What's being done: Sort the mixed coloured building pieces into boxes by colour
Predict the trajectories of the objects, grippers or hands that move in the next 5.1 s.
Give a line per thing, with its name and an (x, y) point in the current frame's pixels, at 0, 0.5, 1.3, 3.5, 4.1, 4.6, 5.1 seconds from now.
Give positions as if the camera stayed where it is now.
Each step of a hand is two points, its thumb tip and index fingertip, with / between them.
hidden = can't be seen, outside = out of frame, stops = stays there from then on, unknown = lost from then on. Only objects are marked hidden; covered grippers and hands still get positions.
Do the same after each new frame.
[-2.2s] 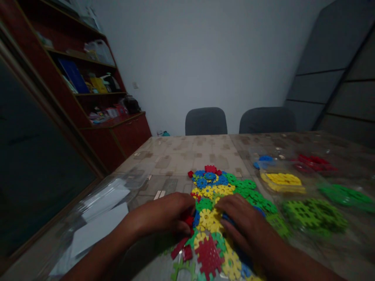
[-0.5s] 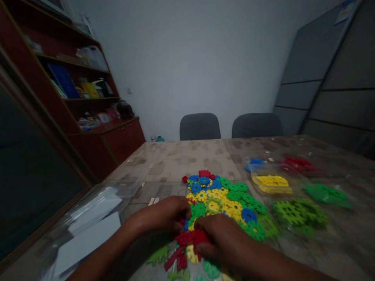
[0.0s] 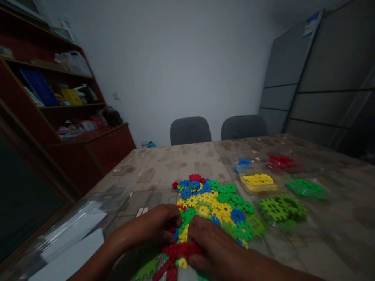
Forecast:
red toothed building pieces: (186, 250) (187, 245) (190, 236) (278, 161) (267, 165) stops
left hand: (168, 242)/(176, 231) (166, 236)/(172, 230) (169, 235)/(174, 229) (177, 234)/(185, 228) (178, 232)/(187, 226) (189, 255)/(196, 235) (184, 248)/(194, 233)
right hand: (193, 263)/(189, 249) (190, 261)/(184, 246) (198, 248)/(196, 237) (278, 155)/(279, 152) (263, 156)/(258, 158) (214, 259)/(208, 244) (219, 244)/(218, 251)

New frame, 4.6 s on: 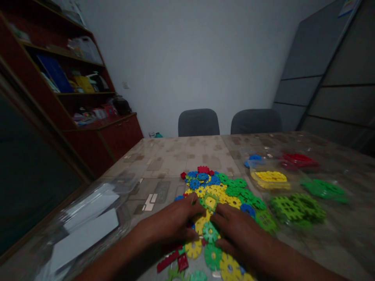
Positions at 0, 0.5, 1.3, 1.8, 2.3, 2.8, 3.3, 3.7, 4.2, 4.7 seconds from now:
bunch of yellow gear pieces: (202, 224) (203, 222) (201, 222) (200, 225) (205, 216) (204, 216) (209, 228) (212, 247) (221, 241) (273, 171)
left hand: (197, 242)/(204, 224) (191, 234)/(202, 222) (185, 232)/(196, 221) (184, 237)/(193, 222) (187, 220)/(189, 222) (196, 221)/(192, 220) (189, 227)/(188, 222) (187, 233)/(188, 224) (187, 230)/(188, 224) (188, 228)/(188, 223)
right hand: (221, 248)/(215, 234) (227, 235)/(226, 241) (237, 256)/(220, 248) (215, 234)/(207, 223) (212, 220)/(217, 221) (206, 211)/(209, 227) (212, 227)/(213, 230) (214, 254)/(206, 232) (224, 241)/(216, 231) (273, 160)/(276, 165)

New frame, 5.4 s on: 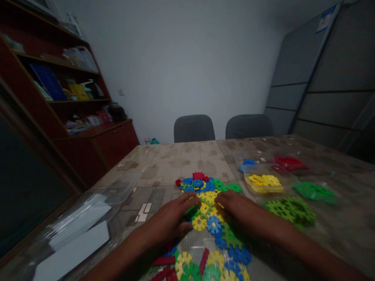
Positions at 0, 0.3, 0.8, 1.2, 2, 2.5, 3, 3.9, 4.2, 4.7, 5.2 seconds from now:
bunch of yellow gear pieces: (209, 203) (202, 205) (202, 208) (201, 211) (200, 215) (202, 217) (201, 216) (215, 223) (214, 224) (206, 217) (205, 220)
left hand: (189, 228)/(202, 204) (190, 219)/(196, 217) (187, 229)/(201, 212) (187, 228)/(198, 213) (185, 230)/(192, 220) (186, 225)/(187, 223) (183, 220)/(181, 220) (183, 218)/(187, 220) (186, 217)/(191, 215) (194, 218)/(195, 214) (190, 208)/(190, 209)
right hand: (223, 208)/(217, 212) (215, 213)/(208, 216) (213, 212)/(205, 211) (208, 223)/(202, 213) (207, 216)/(208, 220) (216, 226)/(215, 218) (212, 213)/(214, 218) (224, 231)/(213, 220) (221, 238)/(210, 223) (202, 220)/(204, 214) (206, 227)/(205, 216)

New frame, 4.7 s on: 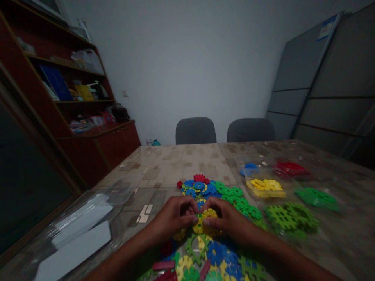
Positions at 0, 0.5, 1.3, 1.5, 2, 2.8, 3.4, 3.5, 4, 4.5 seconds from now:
bunch of yellow gear pieces: (208, 220) (207, 223) (263, 168) (266, 186) stops
bunch of green gear pieces: hidden hidden hidden hidden hidden (192, 280) outside outside (212, 274) (220, 239)
left hand: (195, 221)/(197, 216) (191, 211)/(192, 212) (189, 215)/(190, 220) (188, 215)/(190, 219) (188, 215)/(191, 215) (198, 248)/(204, 237) outside outside/(208, 271) (189, 252)/(192, 250) outside
right hand: (204, 223)/(205, 217) (207, 230)/(207, 219) (260, 169)/(259, 168) (265, 169)/(261, 169) (240, 208)/(231, 201) (227, 227)/(220, 222) (233, 274)/(231, 278) outside outside/(216, 272) (222, 241)/(226, 240)

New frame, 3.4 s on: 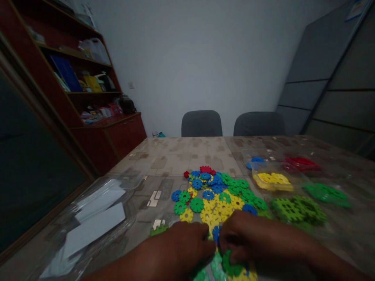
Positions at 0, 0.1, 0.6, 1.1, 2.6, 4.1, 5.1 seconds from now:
bunch of green gear pieces: (231, 263) (220, 262) (217, 254) (226, 225) (225, 224) (328, 184) (327, 193)
left hand: outside/(211, 259) (193, 271)/(214, 251) (196, 234)/(198, 232) outside/(213, 279) (217, 232)/(221, 218) (204, 211)/(207, 208) (193, 225)/(204, 209)
right hand: (237, 256)/(236, 258) (236, 266)/(232, 266) (228, 264)/(221, 253) (228, 227)/(231, 226) (230, 224)/(232, 224) (332, 174)/(333, 178) (226, 217)/(221, 217)

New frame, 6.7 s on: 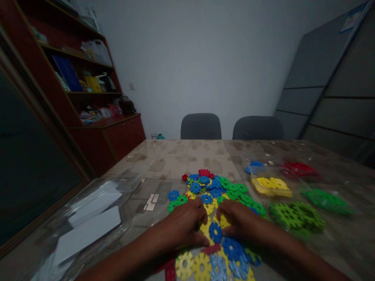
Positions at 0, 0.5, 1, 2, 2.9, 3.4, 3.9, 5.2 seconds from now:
bunch of yellow gear pieces: (219, 219) (214, 221) (215, 225) (215, 217) (218, 208) (267, 167) (271, 184) (271, 184)
lime green lattice piece: (257, 251) (257, 251) (257, 251) (257, 251) (257, 251) (257, 251) (257, 251) (247, 250)
left hand: (206, 245)/(205, 227) (199, 231)/(200, 222) (204, 238)/(211, 223) (200, 215)/(207, 216) (203, 215)/(207, 214) (202, 220)/(208, 221) (199, 213)/(203, 214) (191, 215)/(198, 211)
right hand: (228, 236)/(217, 219) (230, 232)/(221, 217) (235, 230)/(224, 216) (225, 225)/(215, 216) (218, 213)/(221, 217) (264, 171)/(267, 176) (263, 174)/(257, 172) (249, 244)/(236, 234)

